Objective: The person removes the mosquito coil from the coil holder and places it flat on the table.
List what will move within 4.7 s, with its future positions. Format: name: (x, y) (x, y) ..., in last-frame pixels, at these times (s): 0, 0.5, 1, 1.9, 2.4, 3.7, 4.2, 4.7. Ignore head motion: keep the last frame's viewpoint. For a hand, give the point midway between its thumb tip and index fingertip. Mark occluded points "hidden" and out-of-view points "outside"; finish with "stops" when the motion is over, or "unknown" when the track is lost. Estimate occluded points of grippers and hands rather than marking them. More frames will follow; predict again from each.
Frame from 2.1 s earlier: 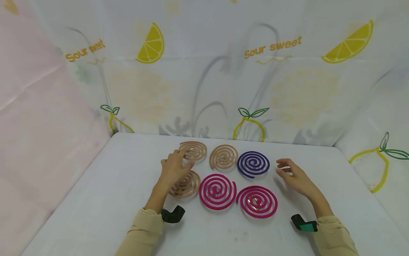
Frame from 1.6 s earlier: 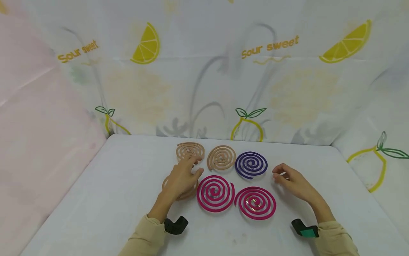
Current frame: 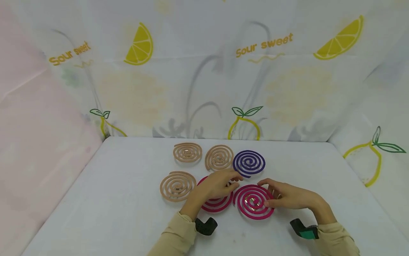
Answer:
magenta mosquito coil: (254, 202) (255, 200) (255, 195) (255, 193) (256, 191) (257, 175) (262, 167) (265, 166)
left hand: (238, 183) (239, 181) (239, 181) (239, 182) (240, 181) (239, 165) (245, 158) (247, 157)
right hand: (258, 196) (256, 192) (257, 186) (258, 186) (259, 183) (265, 165) (271, 159) (272, 156)

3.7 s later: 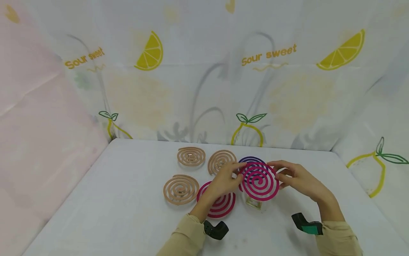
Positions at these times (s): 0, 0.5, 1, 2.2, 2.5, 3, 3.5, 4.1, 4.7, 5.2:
magenta mosquito coil: (259, 181) (265, 173) (267, 171) (283, 175) (286, 175) (289, 177) (289, 178) (289, 183) stops
left hand: (242, 170) (248, 164) (250, 163) (265, 172) (270, 175) (276, 182) (279, 187) (280, 193) (279, 195) (278, 197)
right hand: (268, 171) (274, 164) (275, 162) (288, 163) (291, 164) (292, 168) (294, 169) (293, 174) (291, 177) (291, 178)

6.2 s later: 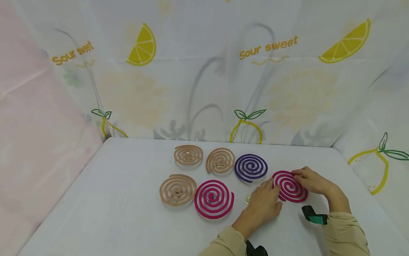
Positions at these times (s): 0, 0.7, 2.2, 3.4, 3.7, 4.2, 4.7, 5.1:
left hand: (278, 195) (284, 191) (245, 183) (217, 178) (211, 177) (208, 177) (202, 180) (202, 182)
right hand: (291, 176) (289, 170) (263, 170) (251, 176) (247, 177) (241, 181) (235, 186) (232, 190)

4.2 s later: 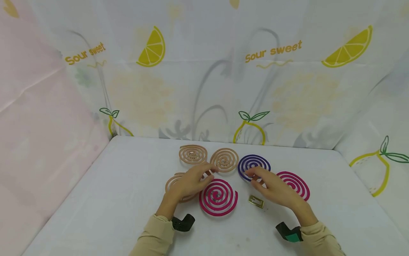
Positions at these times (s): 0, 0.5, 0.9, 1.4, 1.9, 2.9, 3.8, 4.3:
left hand: (213, 175) (206, 178) (207, 180) (206, 181) (207, 182) (215, 187) stops
right hand: (245, 180) (238, 185) (236, 189) (233, 190) (231, 192) (232, 191) stops

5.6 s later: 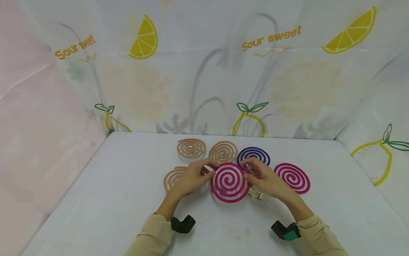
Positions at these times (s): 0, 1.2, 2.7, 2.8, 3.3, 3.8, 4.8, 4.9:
magenta mosquito coil: (230, 182) (238, 175) (260, 167) (263, 167) (272, 167) (279, 168) (294, 171) (295, 173)
left hand: (214, 171) (218, 167) (243, 165) (245, 165) (254, 166) (261, 166) (276, 170) (277, 172)
right hand: (239, 172) (249, 166) (271, 156) (273, 156) (280, 156) (287, 158) (295, 162) (296, 163)

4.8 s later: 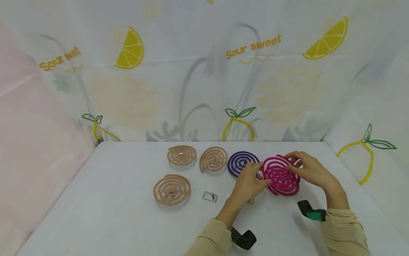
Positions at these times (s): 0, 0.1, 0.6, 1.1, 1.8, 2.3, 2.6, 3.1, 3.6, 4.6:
magenta mosquito coil: (281, 173) (282, 174) (283, 177) (283, 180) (283, 183) (282, 180) stops
left hand: (265, 173) (265, 175) (266, 179) (265, 182) (266, 184) (264, 182) (266, 181) (266, 182) (267, 183) (269, 184)

